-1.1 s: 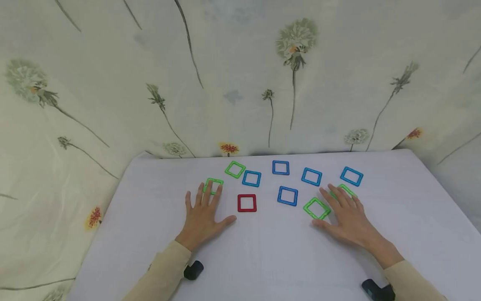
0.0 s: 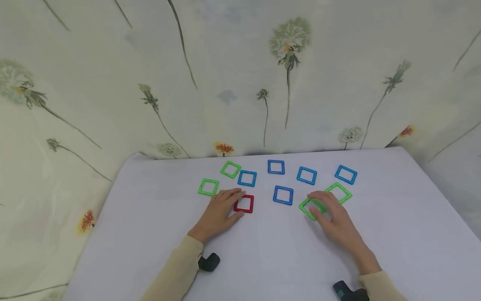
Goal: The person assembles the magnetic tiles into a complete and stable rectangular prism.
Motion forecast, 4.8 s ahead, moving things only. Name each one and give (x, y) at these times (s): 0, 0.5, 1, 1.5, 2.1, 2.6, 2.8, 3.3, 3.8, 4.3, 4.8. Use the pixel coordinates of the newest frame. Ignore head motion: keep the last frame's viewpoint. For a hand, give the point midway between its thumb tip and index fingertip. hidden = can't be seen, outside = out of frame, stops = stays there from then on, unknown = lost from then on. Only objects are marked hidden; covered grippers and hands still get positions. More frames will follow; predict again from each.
blue square magnetic tile: (283, 195) (283, 195) (283, 195) (283, 195) (282, 195) (282, 195) (283, 195) (282, 196) (278, 197) (274, 201) (271, 202)
right hand: (316, 201) (309, 199) (299, 196) (293, 196) (287, 192) (289, 193) (291, 193) (288, 194) (285, 195) (281, 199) (278, 200)

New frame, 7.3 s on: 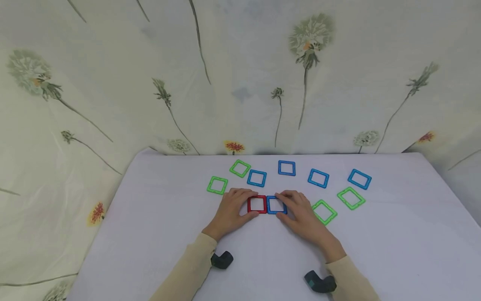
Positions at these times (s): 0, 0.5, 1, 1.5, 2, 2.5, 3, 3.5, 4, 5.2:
left hand: (267, 201) (267, 201) (267, 202) (269, 199) (269, 201) (268, 187) (264, 182) (265, 177) (265, 173) (259, 172)

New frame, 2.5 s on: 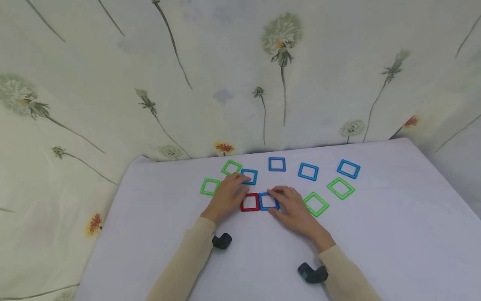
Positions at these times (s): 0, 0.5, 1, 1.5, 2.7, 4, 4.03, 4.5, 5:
blue square magnetic tile: (248, 176) (248, 177) (248, 172) (246, 171) (239, 174) (229, 186) (229, 187) (226, 192) (226, 193)
left hand: (259, 184) (256, 180) (255, 175) (255, 171) (249, 170) (235, 182) (234, 182) (232, 187) (231, 188)

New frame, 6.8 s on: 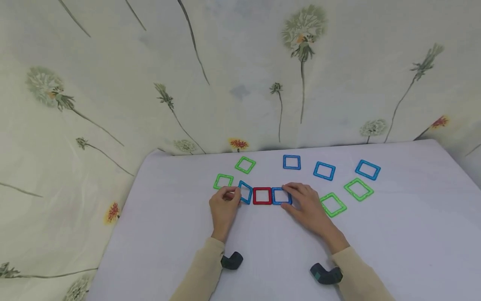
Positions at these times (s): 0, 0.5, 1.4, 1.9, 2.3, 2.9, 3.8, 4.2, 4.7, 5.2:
left hand: (249, 188) (251, 188) (254, 189) (259, 192) (261, 199) stops

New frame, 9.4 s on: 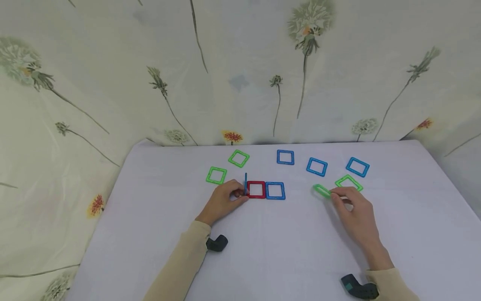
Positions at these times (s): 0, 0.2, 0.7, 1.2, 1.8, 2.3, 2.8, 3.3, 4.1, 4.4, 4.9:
green square magnetic tile: (322, 191) (322, 191) (319, 189) (314, 186) (306, 183) (302, 180) (299, 178) (294, 175) (282, 174) (279, 173) (272, 173)
right hand: (337, 193) (337, 192) (335, 187) (330, 182) (321, 179) (318, 177) (315, 175) (310, 172) (297, 170) (294, 170) (287, 169)

